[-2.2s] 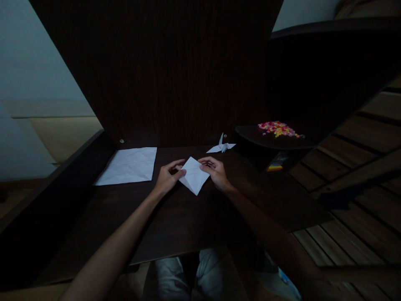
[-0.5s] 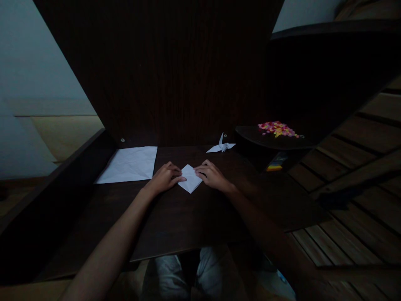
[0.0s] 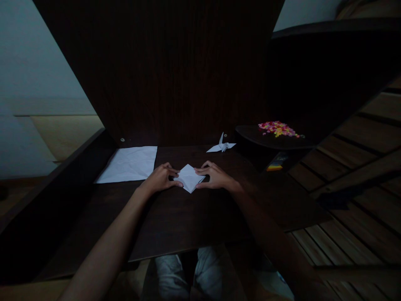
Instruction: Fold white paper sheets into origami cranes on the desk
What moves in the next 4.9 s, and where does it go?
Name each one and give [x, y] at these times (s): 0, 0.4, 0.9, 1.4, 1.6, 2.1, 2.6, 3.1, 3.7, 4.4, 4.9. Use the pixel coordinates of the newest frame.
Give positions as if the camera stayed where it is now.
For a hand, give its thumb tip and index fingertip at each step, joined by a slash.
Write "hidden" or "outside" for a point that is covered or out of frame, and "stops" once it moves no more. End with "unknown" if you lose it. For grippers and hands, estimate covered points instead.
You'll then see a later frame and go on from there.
left hand: [182, 186]/[182, 178] [181, 180]/[183, 178] [178, 177]/[184, 166] [180, 178]/[181, 172] [180, 175]/[180, 172] [182, 169]/[178, 172] [180, 168]/[177, 172] [180, 169]/[178, 172] [180, 167]/[184, 163] [176, 167]/[180, 159] [180, 172]/[183, 170]
right hand: [197, 188]/[192, 174] [198, 186]/[192, 173] [198, 181]/[191, 172] [197, 178]/[191, 170] [196, 176]/[192, 170] [195, 167]/[194, 162] [195, 167]/[195, 155] [188, 175]/[187, 169] stops

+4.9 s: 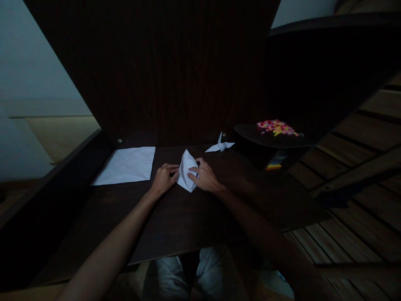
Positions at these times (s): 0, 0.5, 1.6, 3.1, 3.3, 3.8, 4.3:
left hand: [178, 172]/[182, 170] [183, 176]/[185, 172] [188, 180]/[187, 169] [189, 176]/[190, 163] [188, 176]/[188, 161] [187, 166]/[186, 155] [189, 167]/[188, 159]
right hand: [188, 174]/[188, 171] [189, 175]/[188, 167] [197, 173]/[191, 165] stops

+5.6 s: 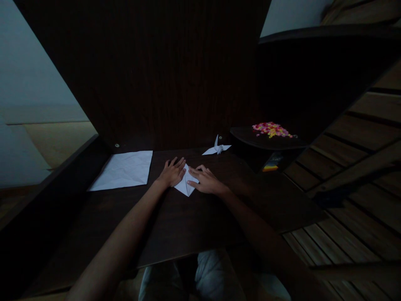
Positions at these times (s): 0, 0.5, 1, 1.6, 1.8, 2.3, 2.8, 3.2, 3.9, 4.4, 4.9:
partly folded white origami paper: [186, 181] [186, 180] [185, 179] [186, 178] [187, 177] [188, 175] [180, 172] [175, 167] [175, 168] [177, 171] [180, 178]
left hand: [185, 170]/[186, 162] [184, 169]/[186, 161] [178, 172]/[182, 160] [180, 183]/[182, 175] [181, 183]/[182, 174] [182, 180]/[186, 171] [184, 178]/[184, 168] [175, 173]/[171, 162] [176, 174]/[173, 164] [169, 169]/[168, 161] [170, 184]/[177, 174]
right hand: [187, 184]/[186, 172] [186, 189]/[185, 173] [186, 195]/[182, 176] [187, 185]/[187, 169] [190, 176]/[189, 169] [193, 172]/[193, 167] [189, 178]/[183, 166] [184, 184]/[182, 168] [186, 180]/[184, 171] [190, 173]/[187, 174] [192, 178]/[191, 180]

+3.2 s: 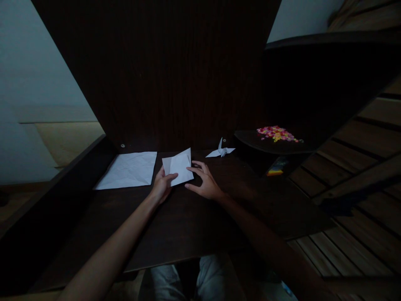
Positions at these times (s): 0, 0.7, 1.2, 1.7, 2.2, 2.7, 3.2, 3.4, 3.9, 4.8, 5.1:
partly folded white origami paper: [179, 168] [179, 170] [181, 172] [184, 180] [184, 180] [185, 181] [185, 181] [184, 180] [184, 179] stops
left hand: [179, 175]/[175, 163] [180, 175]/[178, 165] [173, 170]/[172, 162] [174, 185]/[181, 175] [177, 187]/[182, 175] [180, 180]/[181, 175] [179, 177]/[178, 169] [178, 177]/[177, 169] [177, 173]/[177, 167] [176, 174]/[180, 167] [172, 173]/[176, 166]
right hand: [187, 186]/[186, 170] [189, 182]/[188, 172] [194, 175]/[191, 176] [195, 180]/[194, 182] [192, 181]/[188, 180] [193, 178]/[190, 178] [192, 175]/[192, 167] [188, 180]/[186, 171] [185, 183]/[184, 174] stops

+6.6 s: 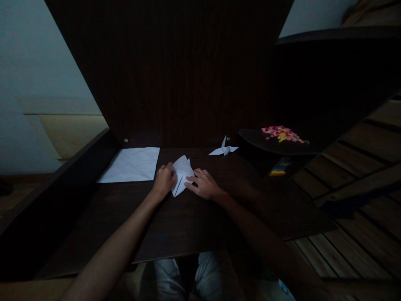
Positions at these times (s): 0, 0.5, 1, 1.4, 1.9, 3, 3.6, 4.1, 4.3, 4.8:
left hand: [173, 171]/[174, 168] [174, 169]/[172, 165] [174, 172]/[173, 164] [176, 174]/[176, 163] [182, 178]/[180, 158] [182, 175]/[186, 166] [185, 180]/[187, 170] [188, 184]/[188, 171] [186, 185]/[190, 172] [174, 181]/[188, 174]
right hand: [185, 185]/[186, 180] [186, 184]/[186, 179] [186, 184]/[184, 172] [186, 184]/[185, 173] [186, 182]/[186, 172] [188, 178]/[187, 165] [190, 179]/[188, 168] [190, 184]/[187, 170] [195, 178]/[190, 168] [198, 172]/[196, 172]

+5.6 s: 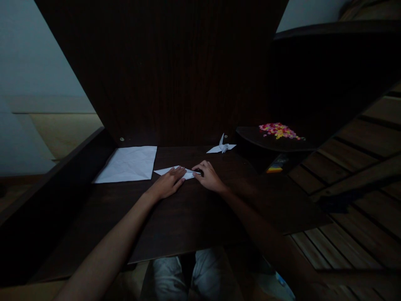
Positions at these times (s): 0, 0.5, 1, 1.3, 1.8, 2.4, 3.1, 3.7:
partly folded white origami paper: [178, 174] [178, 174] [178, 173] [178, 173] [179, 173] [179, 174] [181, 172] [189, 181]
right hand: [194, 174]/[191, 171] [194, 172]/[195, 174] [198, 173]/[197, 171] [191, 177]/[184, 171] [195, 178]/[190, 174] [196, 175]/[196, 173] [199, 165]/[199, 164] [200, 162]/[200, 153]

